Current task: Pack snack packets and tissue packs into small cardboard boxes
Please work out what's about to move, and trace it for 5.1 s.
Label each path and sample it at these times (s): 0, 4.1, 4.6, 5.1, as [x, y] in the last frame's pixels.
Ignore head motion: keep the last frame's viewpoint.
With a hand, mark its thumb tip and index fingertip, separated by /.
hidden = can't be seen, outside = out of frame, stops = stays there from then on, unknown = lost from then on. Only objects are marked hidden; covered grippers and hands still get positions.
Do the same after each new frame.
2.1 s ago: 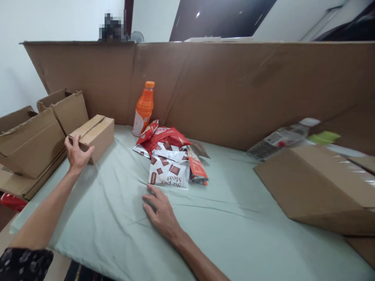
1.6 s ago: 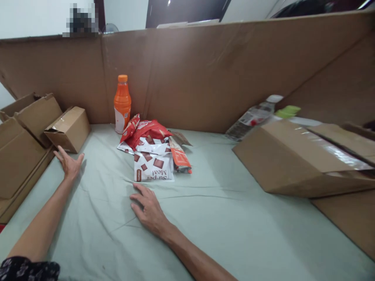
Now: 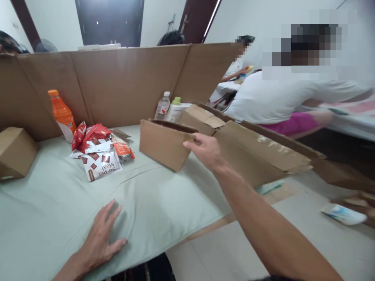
cardboard box with torn flaps: [170, 144] hidden [45, 140] [45, 140]
right hand: [184, 142]/[186, 144] [137, 147]/[142, 154] [196, 131]/[198, 124] [199, 119]/[210, 119]

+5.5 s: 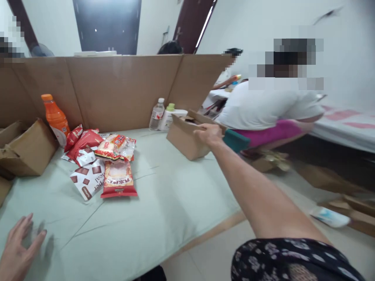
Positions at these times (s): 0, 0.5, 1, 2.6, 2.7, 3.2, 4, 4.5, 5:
cardboard box with notched flaps: [190, 135] [208, 223] [221, 249] [119, 263] [117, 263] [111, 276] [117, 259] [114, 258] outside
purple tissue pack: hidden [219, 221] [219, 221] [164, 168] [151, 176] stops
purple tissue pack: hidden [193, 221] [193, 221] [193, 221] [193, 221] [107, 252] [164, 157] [157, 159] [157, 159]
left hand: [44, 227]/[33, 215] [137, 257]/[126, 204] [165, 259]/[146, 187] outside/[68, 225] outside/[68, 226] outside/[70, 224] outside/[68, 223] outside/[75, 221] outside/[47, 240]
right hand: [193, 128]/[196, 129] [278, 256]/[261, 258] [244, 272]/[205, 255] [167, 188]/[165, 175] [150, 182]/[154, 171] [114, 265]/[96, 237] [164, 161]/[166, 149] [172, 187]/[166, 184] [127, 243]/[124, 194]

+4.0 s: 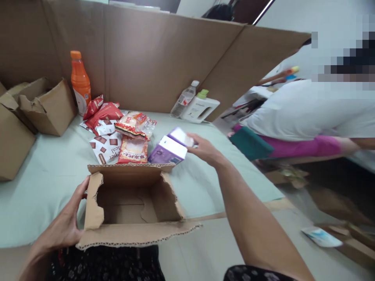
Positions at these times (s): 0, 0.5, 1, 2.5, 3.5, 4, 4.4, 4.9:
cardboard box with notched flaps: [134, 205] [138, 205] [117, 214] [114, 209] [105, 190] [100, 209] [113, 211] [109, 218]
left hand: [101, 231]/[85, 176] [103, 232]/[93, 174] [79, 246]/[69, 184] [79, 237]/[65, 183] [72, 213]/[64, 180] [5, 267]/[58, 233] [65, 231]/[87, 229] [88, 212]/[91, 202]
right hand: [181, 142]/[186, 132] [193, 161]/[188, 157] [139, 199]/[140, 161] [151, 228]/[133, 192] [128, 170]/[127, 172] [128, 170]/[125, 170] [139, 171]/[137, 177] [126, 226]/[111, 228]

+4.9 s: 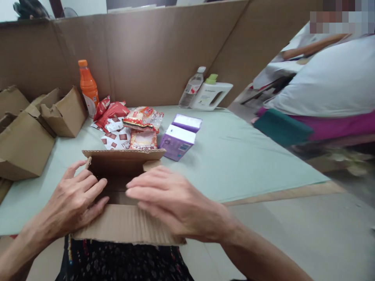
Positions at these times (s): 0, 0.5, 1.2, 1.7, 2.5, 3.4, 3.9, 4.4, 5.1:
cardboard box with notched flaps: [124, 195] [126, 194] [132, 194] [116, 198] [127, 189] [130, 187] [128, 190] [120, 190] [126, 176]
purple tissue pack: [178, 142] [178, 142] [177, 142] [140, 164] [113, 180] stops
purple tissue pack: [187, 123] [187, 123] [187, 123] [187, 123] [187, 123] [244, 90] [144, 177] [140, 181] [140, 181]
left hand: [106, 192]/[107, 185] [89, 193]/[93, 179] [92, 195]/[96, 179] [99, 195]/[86, 168] [93, 193]/[103, 194] [94, 192]/[103, 193] [90, 193]/[95, 196] [83, 191]/[86, 172] [90, 196]/[90, 169]
right hand: [139, 198]/[126, 201] [172, 182]/[164, 180] [174, 146]/[178, 130] [124, 191]/[119, 152] [129, 162]/[121, 148] [234, 119]/[227, 90] [149, 182]/[149, 171] [156, 163]/[151, 164] [165, 170]/[157, 158]

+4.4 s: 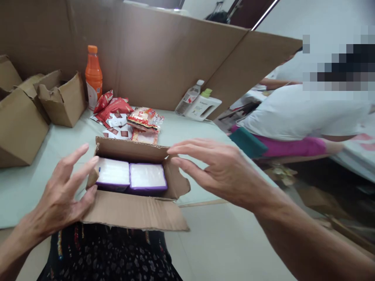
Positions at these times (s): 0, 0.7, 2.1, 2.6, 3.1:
cardboard box with notched flaps: [135, 183] [137, 170] [213, 174] [225, 125] [226, 117]
left hand: [91, 183]/[101, 162] [97, 189]/[102, 160] [137, 185]/[147, 167] [139, 179]/[146, 169] [141, 183]/[147, 171]
right hand: [174, 159]/[167, 160] [178, 167]/[173, 155] [230, 188]/[228, 167] [235, 128]/[238, 124] [240, 117]/[252, 112]

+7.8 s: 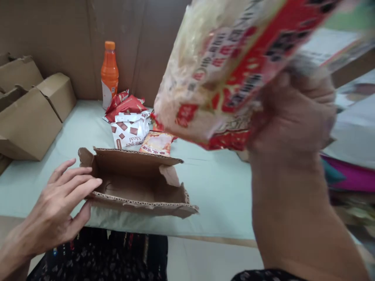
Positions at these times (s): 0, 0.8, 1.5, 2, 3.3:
cardboard box with torn flaps: [138, 183] [137, 195] [142, 190] [141, 187] [141, 185]
clear and red snack bag: [234, 70] [120, 190] [141, 190] [141, 190] hidden
left hand: [85, 196]/[102, 185] [89, 202]/[105, 194] [99, 202]/[108, 183] [96, 200]/[107, 193] [104, 185]/[115, 178]
right hand: [247, 82]/[251, 71] [139, 191]/[132, 196] [189, 188]/[166, 183] [207, 220]/[182, 202] [169, 220]/[157, 178]

